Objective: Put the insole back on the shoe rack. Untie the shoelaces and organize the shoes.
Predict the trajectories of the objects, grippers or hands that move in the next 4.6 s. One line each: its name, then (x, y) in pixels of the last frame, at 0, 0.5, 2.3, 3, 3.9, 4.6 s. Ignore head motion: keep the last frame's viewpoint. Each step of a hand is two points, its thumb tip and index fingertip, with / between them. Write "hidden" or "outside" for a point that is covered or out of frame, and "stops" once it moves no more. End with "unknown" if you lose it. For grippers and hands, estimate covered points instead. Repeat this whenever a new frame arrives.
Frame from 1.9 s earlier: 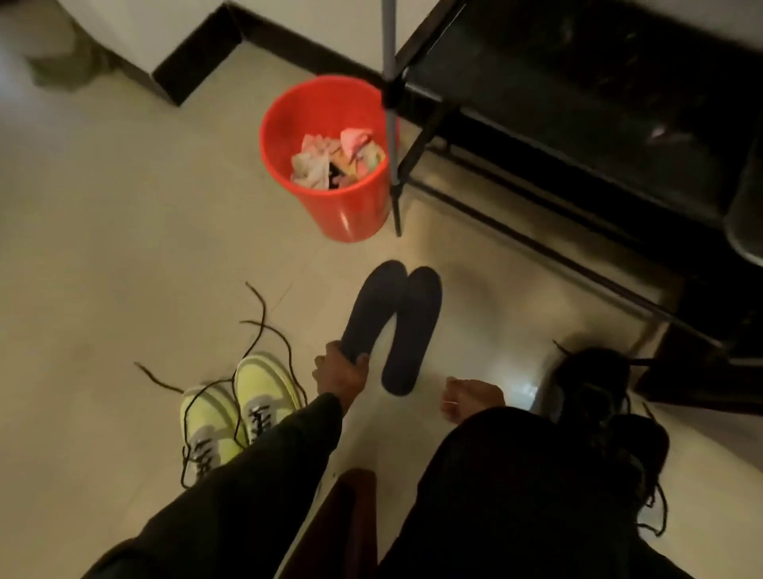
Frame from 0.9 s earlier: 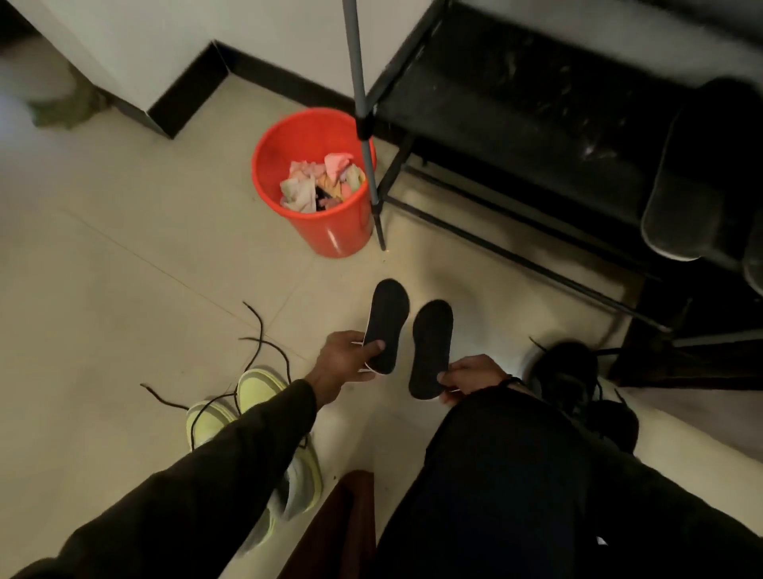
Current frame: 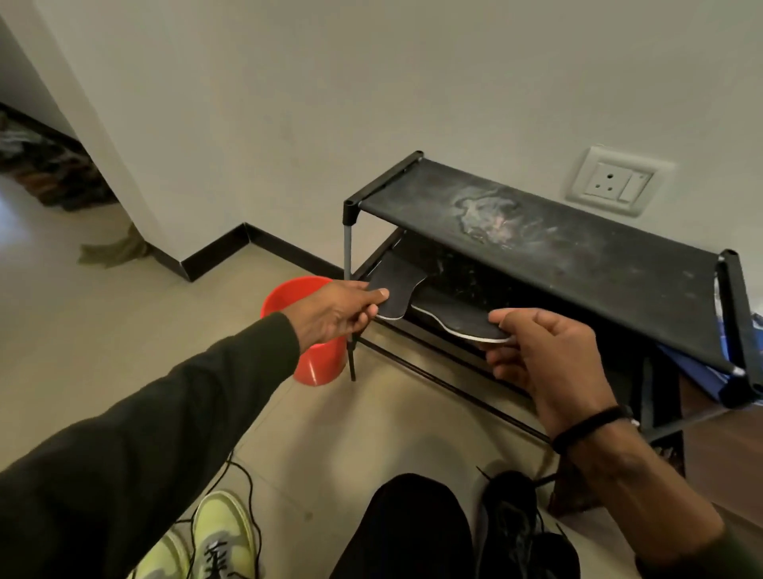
dark insole: (396, 284) (415, 270) (550, 331) stops
dark insole: (459, 316) (474, 301) (594, 365) stops
black lace-up shoe: (553, 558) (553, 558) outside outside (713, 512) (731, 513)
left hand: (385, 298)/(374, 289) (404, 285)/(386, 278) outside outside outside outside
right hand: (499, 321)/(489, 320) (463, 321)/(481, 310) outside outside outside outside

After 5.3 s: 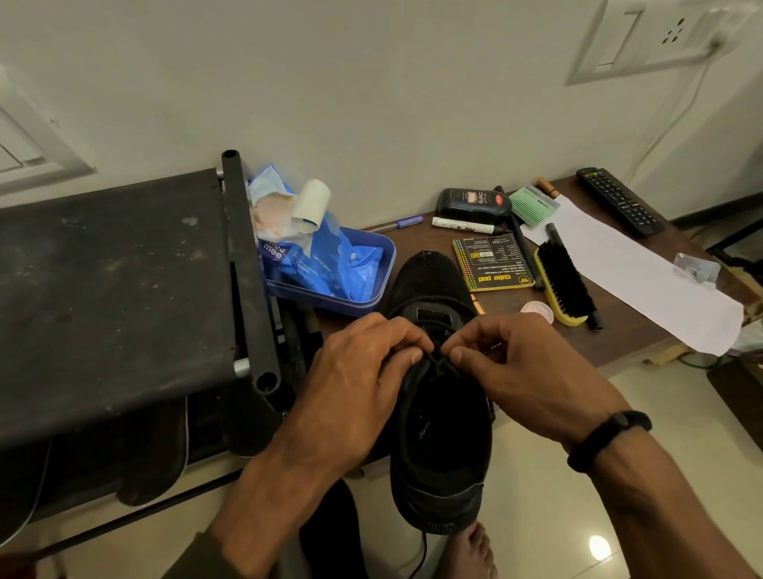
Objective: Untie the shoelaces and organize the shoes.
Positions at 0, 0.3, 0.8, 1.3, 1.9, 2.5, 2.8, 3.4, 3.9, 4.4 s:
black lace-up shoe: (439, 388) (436, 389) (432, 390) (433, 395) (436, 396) (435, 393) (435, 396) (426, 398) (435, 399) (427, 388)
left hand: (419, 349)/(433, 345) (412, 340)/(422, 342) (407, 341)/(418, 341) (418, 348)/(426, 347) (413, 340)/(429, 332) (404, 336)/(407, 339) (437, 360)/(419, 348) (433, 394)/(396, 406) (428, 371)/(405, 389) (434, 362)/(390, 378)
right hand: (452, 346)/(443, 350) (455, 342)/(448, 350) (466, 346)/(456, 351) (452, 354)/(442, 351) (458, 333)/(437, 330) (456, 332)/(451, 334) (434, 331)/(426, 333) (438, 427)/(416, 369) (441, 374)/(439, 354) (428, 374)/(449, 361)

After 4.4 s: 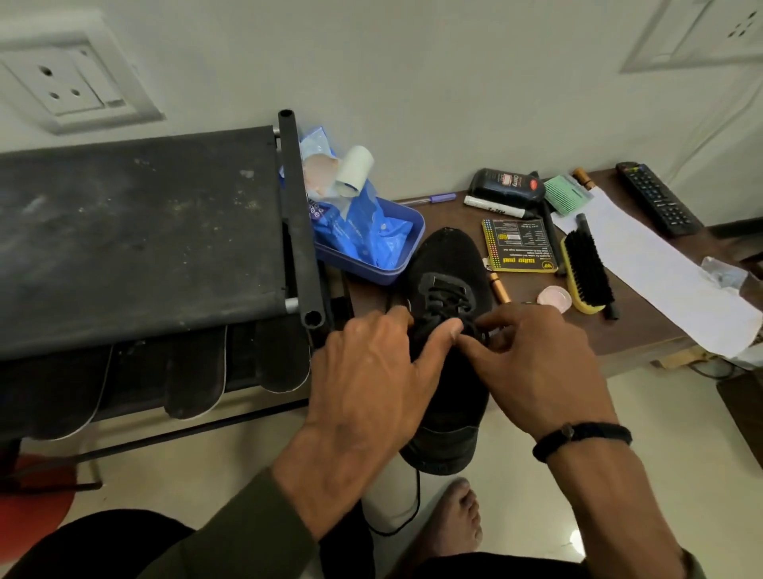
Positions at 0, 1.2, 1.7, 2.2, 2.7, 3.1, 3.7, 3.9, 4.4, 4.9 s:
black lace-up shoe: (447, 346) (444, 402) outside hidden (439, 568) (416, 491) (428, 397) (429, 391) (422, 379) (416, 387)
left hand: (459, 321)/(414, 334) (393, 191)/(433, 215) unknown
right hand: (450, 334)/(469, 327) (594, 177)/(617, 176) outside unknown

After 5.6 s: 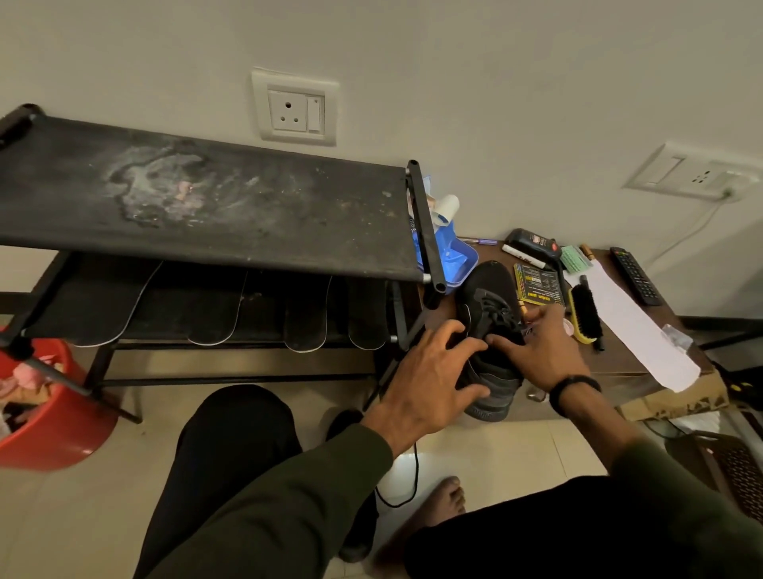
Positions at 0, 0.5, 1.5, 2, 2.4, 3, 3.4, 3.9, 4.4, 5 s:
black lace-up shoe: (490, 338) (481, 391) (407, 487) (392, 485) (385, 496) stops
black lace-up shoe: (356, 501) (356, 501) (348, 472) (335, 475) (386, 489) (593, 545) (532, 417) (517, 357) (516, 347) (511, 343)
left hand: (487, 390)/(483, 338) (497, 454)/(491, 426) (360, 578)/(363, 527) (345, 491)/(340, 482) unknown
right hand: (490, 336)/(526, 320) (487, 460)/(520, 452) (399, 495)/(421, 484) (372, 525)/(415, 526) (377, 505)/(374, 495) (584, 490)/(593, 447) (529, 410)/(544, 386) (518, 352)/(531, 347) (505, 352)/(526, 346) (520, 331)/(512, 330)

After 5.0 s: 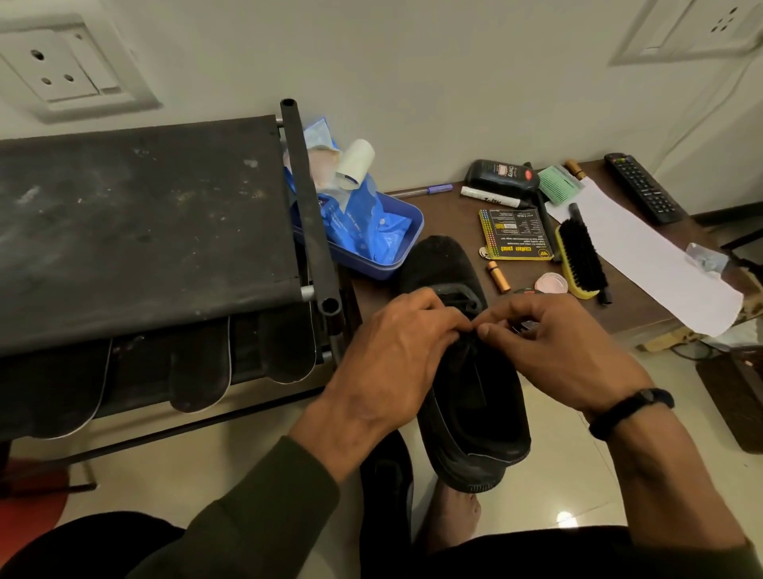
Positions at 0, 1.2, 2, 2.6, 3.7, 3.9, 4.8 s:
black lace-up shoe: (463, 361) (462, 367) (455, 363) (456, 367) (454, 367) (461, 382) outside
left hand: (459, 327)/(474, 321) (463, 312)/(460, 319) (399, 376)/(374, 397) (452, 330)/(425, 375) (417, 303)/(427, 306) (410, 297)/(433, 302) unknown
right hand: (482, 324)/(471, 325) (482, 307)/(479, 317) (463, 371)/(481, 329) (475, 357)/(489, 362) (552, 323)/(562, 309) (631, 288)/(650, 278) unknown

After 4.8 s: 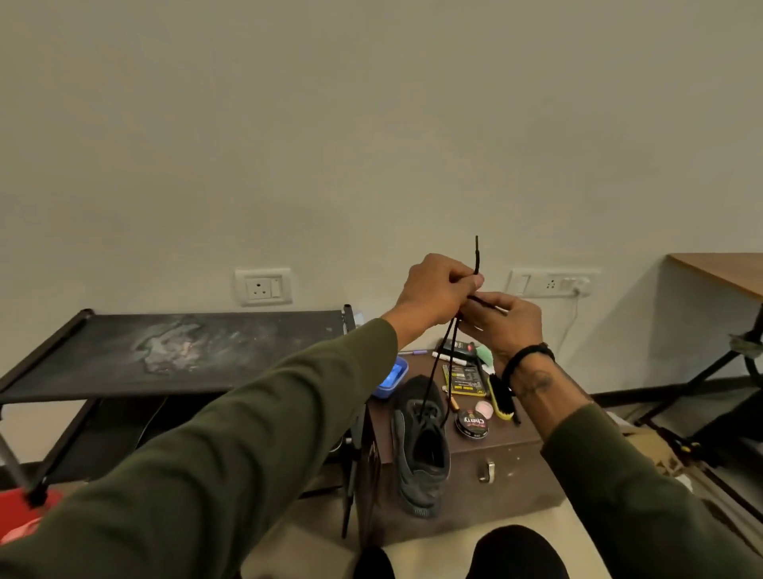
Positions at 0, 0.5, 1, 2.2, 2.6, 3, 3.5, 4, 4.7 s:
black lace-up shoe: (421, 444) (419, 445) (414, 442) (418, 440) (422, 442) (423, 439) (424, 441) (425, 441) (420, 549)
left hand: (479, 278)/(480, 281) (444, 368)/(441, 377) (432, 363)/(433, 360) (419, 451)/(419, 449) (420, 446)/(426, 405) (426, 440)/(430, 430) (418, 450)/(422, 444) (421, 442)/(416, 411) (415, 516)/(405, 484)
right hand: (457, 302)/(465, 298) (455, 308)/(464, 304) (439, 393)/(421, 390) (426, 439)/(436, 409) (429, 430)/(447, 412) (446, 446)/(439, 436) (434, 447)/(440, 439) (430, 438)/(444, 421) (421, 527)/(430, 486)

